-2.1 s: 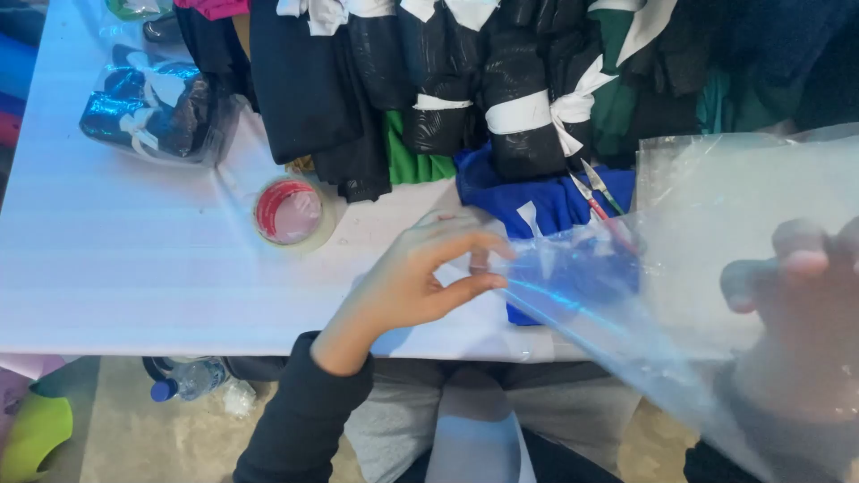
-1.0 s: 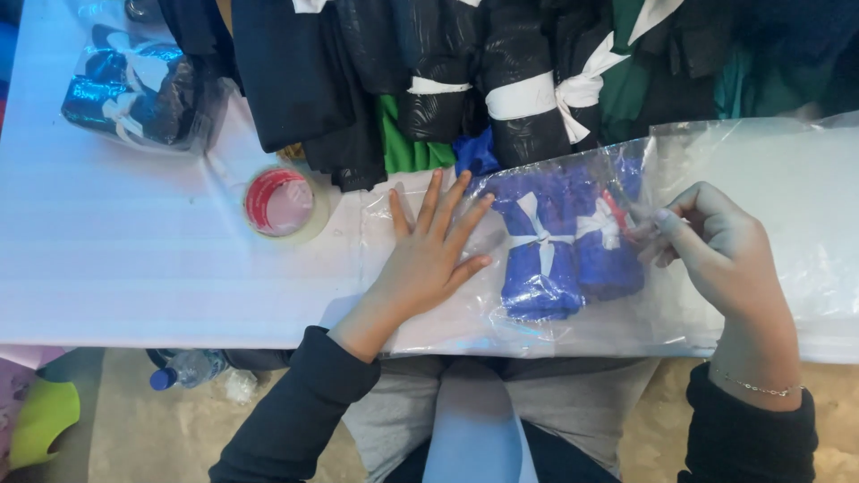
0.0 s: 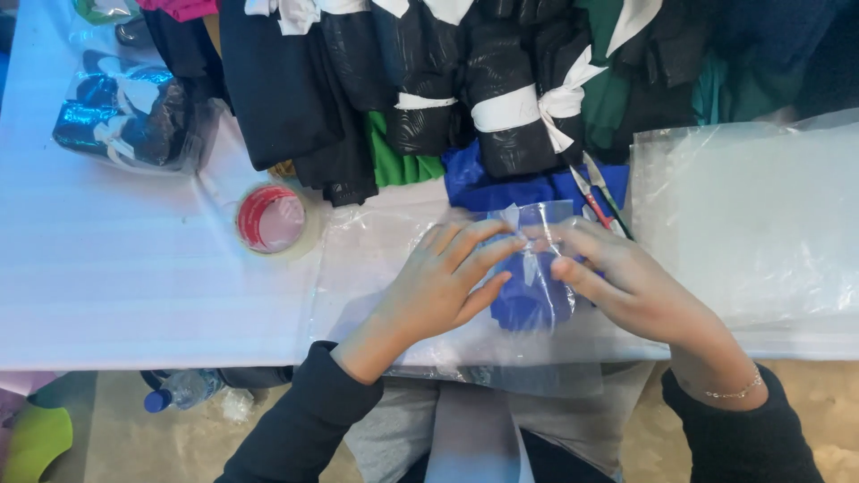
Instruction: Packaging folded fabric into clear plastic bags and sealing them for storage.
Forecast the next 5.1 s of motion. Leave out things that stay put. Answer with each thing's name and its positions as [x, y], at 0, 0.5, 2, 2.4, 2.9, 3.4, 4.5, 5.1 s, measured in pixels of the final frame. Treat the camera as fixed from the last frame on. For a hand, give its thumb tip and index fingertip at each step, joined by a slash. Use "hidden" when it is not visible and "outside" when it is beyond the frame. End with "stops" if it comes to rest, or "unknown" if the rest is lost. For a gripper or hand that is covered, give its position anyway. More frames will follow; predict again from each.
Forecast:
clear plastic bag: [450, 293] [468, 280] [455, 298] [474, 276] [449, 280] [443, 282] [467, 277] [464, 279]
blue fabric bundle with thin white tie: [530, 266] [530, 266] [507, 264] [574, 210] [491, 206] [489, 219] [680, 187] [789, 228]
left hand: [508, 273]/[520, 241] [495, 257]/[506, 218] [408, 231]/[424, 247] [443, 235]/[452, 202] [465, 261]/[452, 195] [453, 255]/[468, 205] [477, 235]/[482, 209] [590, 283]/[598, 265]
right hand: [553, 262]/[524, 240] [514, 252]/[554, 190] [494, 282]/[499, 186] [567, 245]/[618, 158] [490, 260]/[527, 148] [489, 285]/[500, 135] [657, 201]/[703, 128] [802, 198]/[807, 134]

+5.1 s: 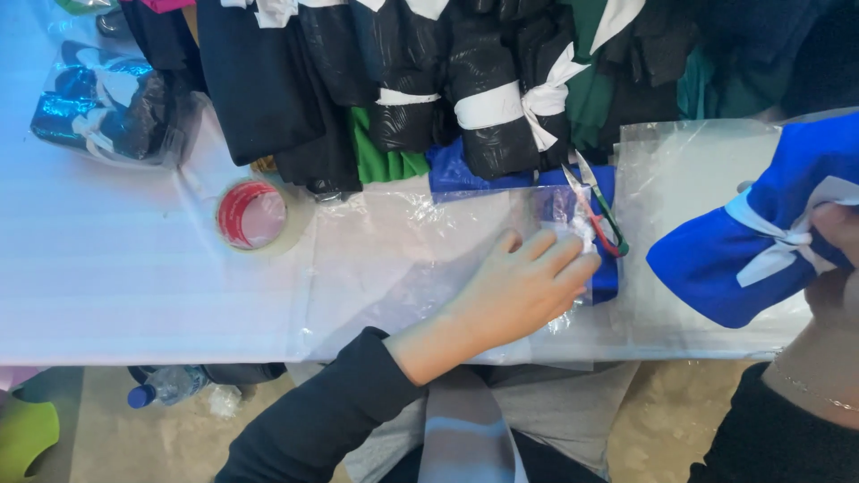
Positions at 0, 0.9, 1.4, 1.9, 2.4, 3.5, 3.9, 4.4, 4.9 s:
blue fabric bundle with thin white tie: [765, 228] [681, 276] [666, 298] [657, 307] [627, 306] [560, 267] [553, 266] [536, 251] [510, 247]
left hand: [573, 283]/[580, 264] [557, 250]/[557, 268] [557, 272]/[570, 250] [540, 273]/[558, 272] [554, 284]/[564, 298] [551, 306]/[547, 310] [548, 334]/[553, 326] [533, 321]/[549, 339] [539, 313]/[551, 328]
right hand: [782, 199]/[789, 135] [663, 253]/[619, 203] [648, 272]/[600, 226] [627, 290]/[583, 260] [582, 281]/[557, 237] [577, 295]/[570, 229] [577, 276]/[567, 224] [566, 251]/[566, 214] [557, 311]/[562, 284]

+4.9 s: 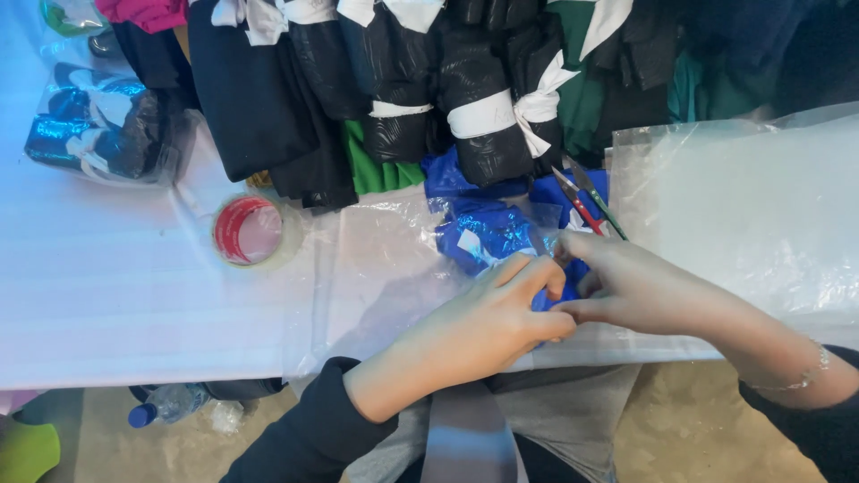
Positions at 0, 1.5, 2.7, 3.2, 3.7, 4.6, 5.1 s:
clear plastic bag: [429, 282] [466, 299] [441, 270] [438, 269] [440, 271] [432, 273] [433, 275]
blue fabric bundle with thin white tie: [507, 251] [360, 282] [324, 278] stops
blue fabric bundle with wide white tie: [570, 212] [570, 212] [570, 212] [570, 212] [570, 212] [558, 210] [732, 268]
red and green thread snips: [587, 204] [587, 204] [569, 213] [591, 145] [606, 123] stops
left hand: [538, 316]/[550, 331] [604, 406]/[588, 420] [544, 309]/[578, 324] [548, 313]/[575, 329] [573, 325]/[585, 321] [533, 314]/[527, 331] [526, 332]/[538, 336]
right hand: [556, 313]/[560, 286] [424, 321]/[387, 283] [585, 244]/[589, 193] [650, 125]/[611, 127] [591, 224]/[582, 159] [594, 200]/[600, 146] [741, 186]/[744, 150]

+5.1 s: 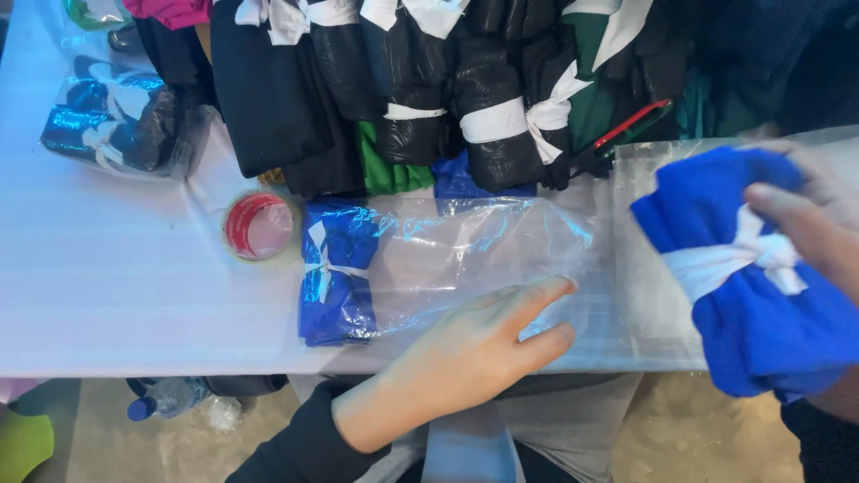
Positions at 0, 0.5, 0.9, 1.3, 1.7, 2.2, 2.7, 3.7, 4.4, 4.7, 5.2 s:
clear plastic bag: [447, 271] [454, 274] [453, 269] [446, 273] [444, 274] [453, 277] [465, 282] [495, 72] [492, 92] [495, 79] [493, 86]
blue fabric bundle with thin white tie: [338, 271] [338, 271] [338, 271] [338, 271] [338, 271] [338, 271] [338, 271] [455, 209] [475, 230] [468, 238] [470, 246]
blue fabric bundle with wide white tie: [745, 268] [614, 278] [597, 257] [575, 277] [536, 267] [489, 270] [417, 278] [468, 159] [474, 194] stops
left hand: [537, 330]/[549, 333] [589, 349]/[580, 360] [599, 350]/[590, 365] [593, 330]/[573, 356] [591, 335]/[575, 361] [601, 341]/[576, 368] [583, 342]/[614, 338] [349, 118]/[362, 145] [457, 175]/[451, 163] [425, 149]/[443, 146] [454, 186]/[433, 121]
right hand: [748, 196]/[752, 161] [613, 222]/[641, 200] [611, 207]/[651, 194] [587, 269]/[614, 226] [554, 279]/[589, 231] [523, 292]/[517, 263] [468, 298]/[443, 263] [518, 199]/[533, 94] [508, 165]/[518, 157] [531, 149]/[520, 140] [522, 179]/[524, 144]

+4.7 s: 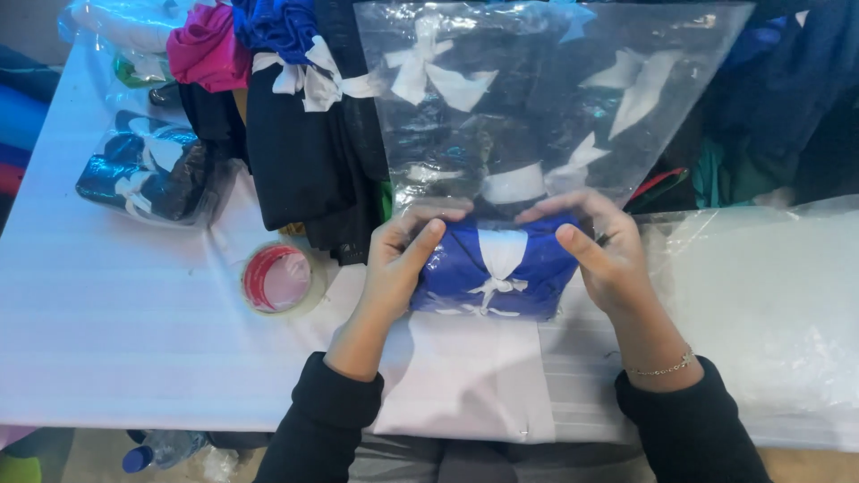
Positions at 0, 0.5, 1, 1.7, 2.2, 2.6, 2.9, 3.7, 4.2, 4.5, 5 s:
clear plastic bag: [517, 154] [515, 159] [513, 164] [500, 165] [498, 164] [487, 165] [496, 164] [510, 161] [424, 155] [537, 214] [535, 204]
blue fabric bundle with thin white tie: [486, 305] [487, 311] [488, 313] [488, 312] [488, 314] [483, 311] [481, 311] [488, 313] [486, 286] [492, 308] [506, 357]
blue fabric bundle with wide white tie: [497, 258] [498, 260] [498, 268] [496, 264] [498, 265] [491, 262] [492, 265] [497, 271] [478, 243] [508, 261] [501, 292]
left hand: [446, 217]/[463, 213] [474, 252]/[454, 188] [467, 238]/[452, 205] [445, 227]/[439, 202] [435, 226]/[433, 206] [428, 226]/[426, 202] [440, 235]/[432, 197] [471, 246]/[462, 224] [439, 256]/[414, 249] [526, 372]/[548, 322] [551, 329]/[578, 264]
right hand: [552, 222]/[539, 209] [541, 249]/[543, 212] [527, 228]/[543, 219] [555, 219]/[573, 214] [573, 209]/[585, 203] [547, 252]/[552, 196] [527, 252]/[543, 230] [540, 235]/[555, 237] [586, 241]/[619, 225] [578, 344]/[557, 242] [671, 276]/[536, 236]

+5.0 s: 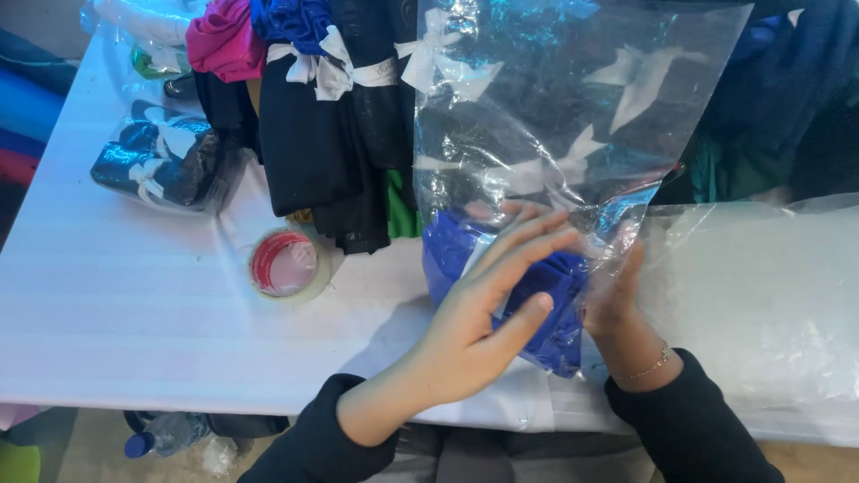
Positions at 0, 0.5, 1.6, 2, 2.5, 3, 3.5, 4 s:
clear plastic bag: [537, 181] [559, 183] [514, 267] [511, 236] [514, 266] [511, 260] [520, 271] [518, 292]
blue fabric bundle with thin white tie: [507, 329] [497, 324] [497, 348] [493, 359] [493, 358] [495, 356] [497, 357] [500, 369]
blue fabric bundle with wide white tie: [503, 266] [511, 273] [498, 314] [496, 309] [497, 316] [498, 311] [501, 312] [505, 325]
left hand: [552, 294]/[577, 234] [443, 199]/[429, 142] [387, 239]/[383, 233] [413, 157]/[415, 146] [385, 208]/[430, 216] [404, 257]/[425, 196] [416, 204]/[420, 201] [402, 238]/[424, 247]
right hand: [667, 251]/[538, 217] [596, 247]/[561, 188] [674, 258]/[682, 240] [647, 173]/[641, 157] [708, 227]/[666, 220] [670, 229]/[653, 194] [682, 206]/[685, 179] [706, 254]/[690, 248]

